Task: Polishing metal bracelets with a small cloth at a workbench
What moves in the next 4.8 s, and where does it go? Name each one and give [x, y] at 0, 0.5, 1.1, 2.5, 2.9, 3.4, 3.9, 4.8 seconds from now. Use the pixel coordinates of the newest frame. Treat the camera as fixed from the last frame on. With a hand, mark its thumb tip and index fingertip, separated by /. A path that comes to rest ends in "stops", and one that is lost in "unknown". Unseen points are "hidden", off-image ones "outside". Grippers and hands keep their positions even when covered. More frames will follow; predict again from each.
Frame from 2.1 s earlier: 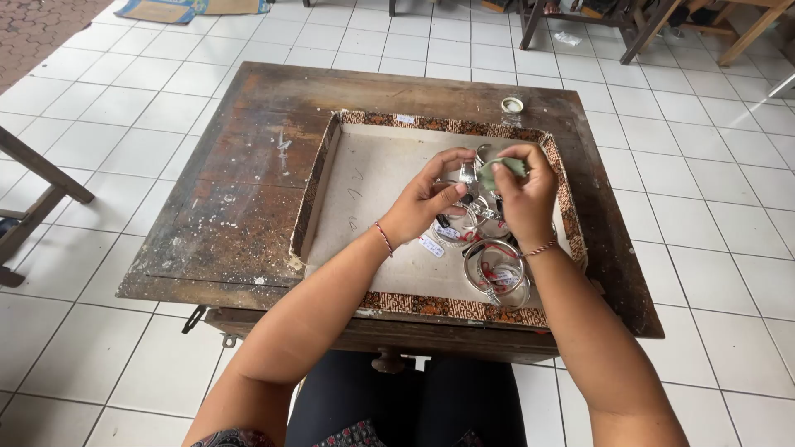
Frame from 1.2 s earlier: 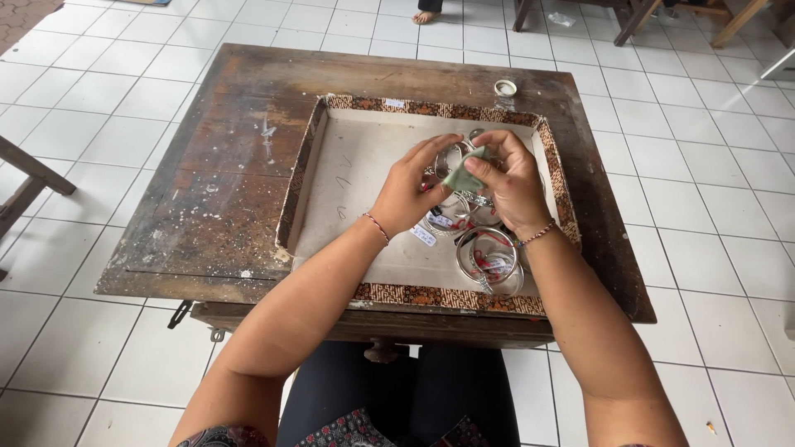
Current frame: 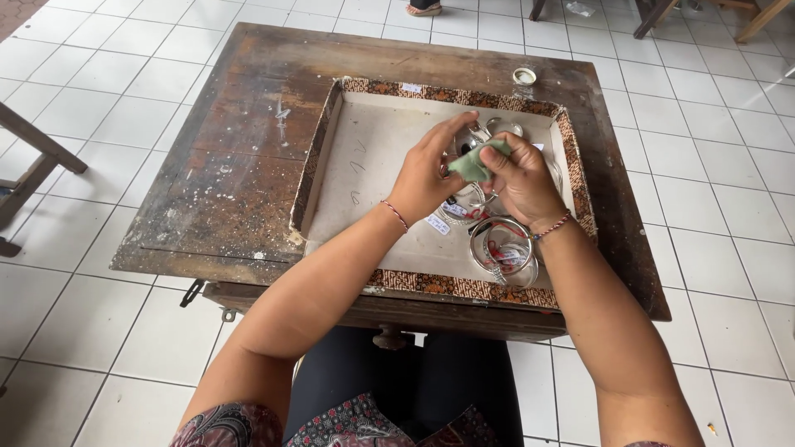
small green polishing cloth: [475, 161] [473, 167] [473, 163] [468, 170] [466, 172] [464, 173] [464, 173] [469, 180]
wide silver bracelet: [463, 147] [464, 144] [464, 143] [461, 153] [458, 152] [456, 154] [450, 152] [456, 163]
left hand: [475, 172]/[473, 116] [472, 169]/[465, 111] [452, 151]/[465, 118] [457, 140]/[458, 129] [449, 137]/[460, 136] [454, 135]/[465, 134] [443, 127]/[459, 135] [448, 136]/[459, 137]
right hand: [483, 148]/[485, 151] [480, 154]/[485, 147] [479, 151]/[483, 146] [471, 160]/[472, 154] [466, 165]/[469, 157] [466, 169]/[465, 160] [465, 170]/[462, 160] [461, 165]/[470, 181]

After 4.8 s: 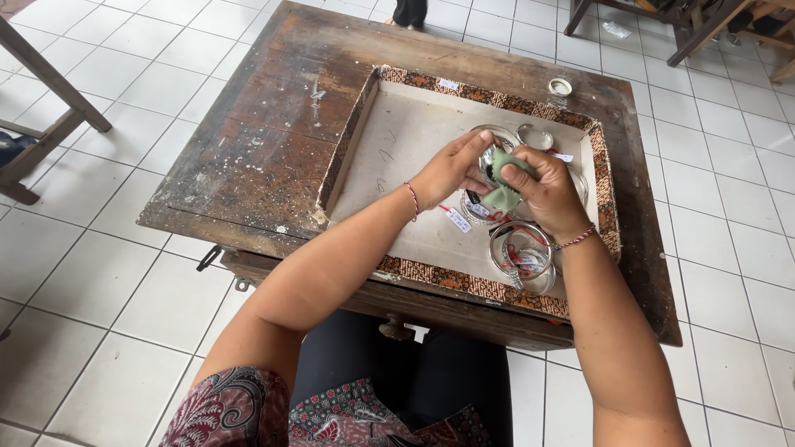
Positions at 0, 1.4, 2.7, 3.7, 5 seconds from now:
small green polishing cloth: [506, 179] [514, 177] [515, 181] [519, 168] [509, 165]
wide silver bracelet: [491, 161] [493, 151] [497, 157] [498, 147] [494, 145]
left hand: [488, 133]/[497, 136] [480, 129]/[491, 134] [507, 158]/[509, 138] [498, 141]/[502, 130] [494, 137]/[492, 124]
right hand: [500, 162]/[507, 179] [501, 169]/[512, 150] [511, 156]/[514, 165] [525, 146]/[517, 150] [521, 153]/[540, 147]

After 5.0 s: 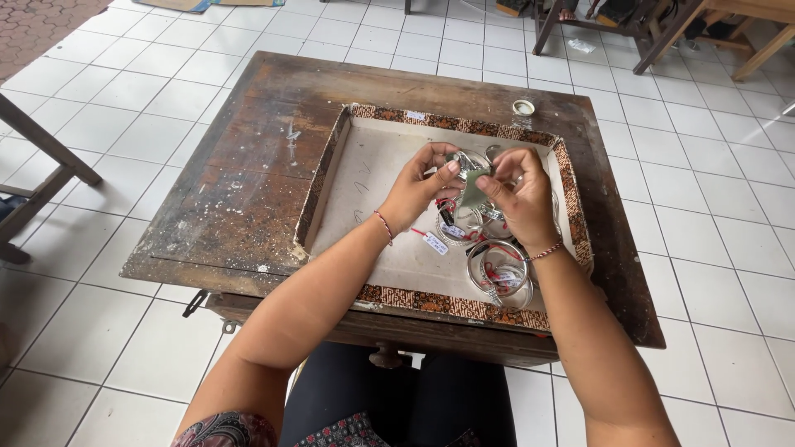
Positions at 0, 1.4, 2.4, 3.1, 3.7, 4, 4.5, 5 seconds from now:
small green polishing cloth: [475, 187] [478, 167] [475, 190] [475, 187] [476, 180] [473, 187] [479, 182] [481, 176]
wide silver bracelet: [460, 169] [458, 163] [453, 189] hidden hidden hidden hidden hidden
left hand: [457, 162]/[457, 150] [478, 168]/[467, 152] [474, 198]/[461, 182] [468, 191]/[467, 173] [464, 181]/[468, 162] [470, 184]/[474, 163] [474, 190]/[475, 165] [471, 187]/[467, 168]
right hand: [483, 175]/[502, 167] [492, 161]/[488, 168] [485, 184]/[481, 191] [488, 183]/[487, 191] [486, 182]/[491, 193] [484, 185]/[497, 199] [490, 180]/[498, 192] [495, 182]/[495, 190]

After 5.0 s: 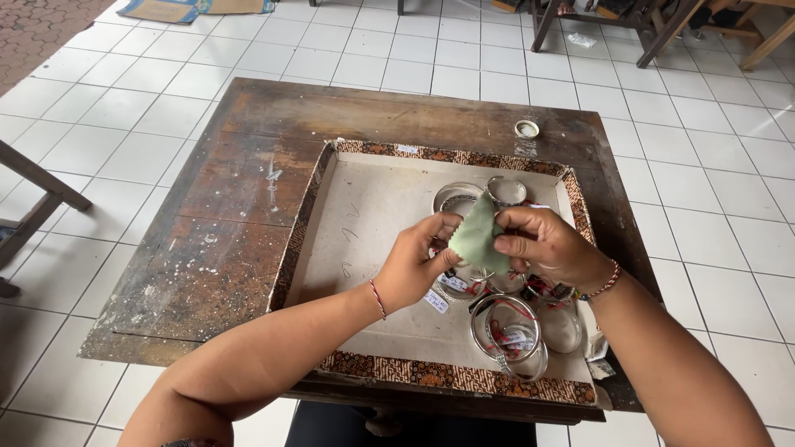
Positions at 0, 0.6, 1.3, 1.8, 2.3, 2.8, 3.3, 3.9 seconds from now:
small green polishing cloth: [478, 237] [477, 242] [477, 246] [487, 251] [500, 229] [499, 240] [508, 239] [484, 249]
wide silver bracelet: hidden hidden hidden [452, 237] [479, 259] [480, 264] [478, 253] [468, 248]
left hand: [466, 251]/[462, 226] [468, 253]/[467, 230] [467, 247]/[459, 247] [471, 259]/[467, 255] [473, 266]/[483, 228] [481, 269]/[501, 226] [475, 262]/[472, 249] [471, 257]/[465, 238]
right hand: [494, 245]/[494, 252] [491, 247]/[484, 237] [489, 240]/[497, 199] [499, 254]/[479, 211] [502, 233]/[497, 190] [516, 227]/[496, 193] [491, 246]/[493, 237] [481, 244]/[477, 230]

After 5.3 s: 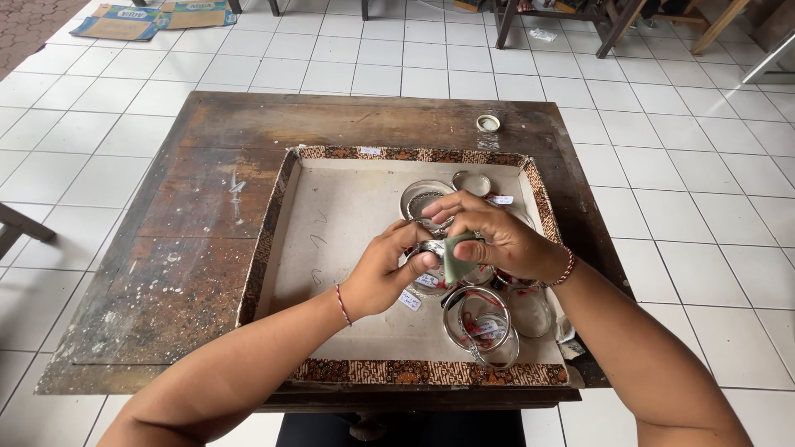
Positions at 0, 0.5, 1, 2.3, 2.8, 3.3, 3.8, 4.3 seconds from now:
right hand: [452, 246]/[458, 253] [457, 253]/[465, 261] [456, 253]/[466, 261] [448, 251]/[461, 260] [444, 260]/[455, 266] [449, 255]/[463, 266] [460, 251]/[468, 261] [457, 249]/[466, 258]

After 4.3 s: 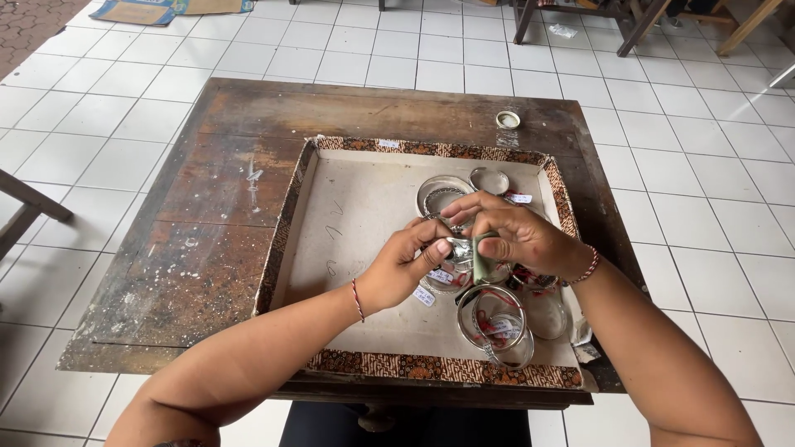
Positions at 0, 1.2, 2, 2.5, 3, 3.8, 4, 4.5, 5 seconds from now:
small green polishing cloth: [482, 258] [477, 257] [471, 254] [472, 257] [469, 260] [457, 264] [467, 261] [464, 254] [458, 246]
wide silver bracelet: [460, 252] [456, 249] [450, 234] [447, 234] [447, 230] [451, 226] [456, 236] [451, 245] [451, 235]
left hand: [448, 243]/[454, 253] [445, 241]/[451, 249] [457, 241]/[457, 209] [459, 253]/[450, 190] [457, 255]/[447, 191] [452, 246]/[441, 178] [464, 264]/[461, 200] [466, 267]/[470, 207] [465, 265]/[465, 207]
right hand: [478, 245]/[485, 254] [471, 252]/[466, 254] [469, 238]/[476, 251] [469, 241]/[480, 251] [473, 238]/[474, 249] [459, 239]/[457, 253] [473, 234]/[460, 253] [472, 233]/[454, 243] [470, 229]/[457, 246]

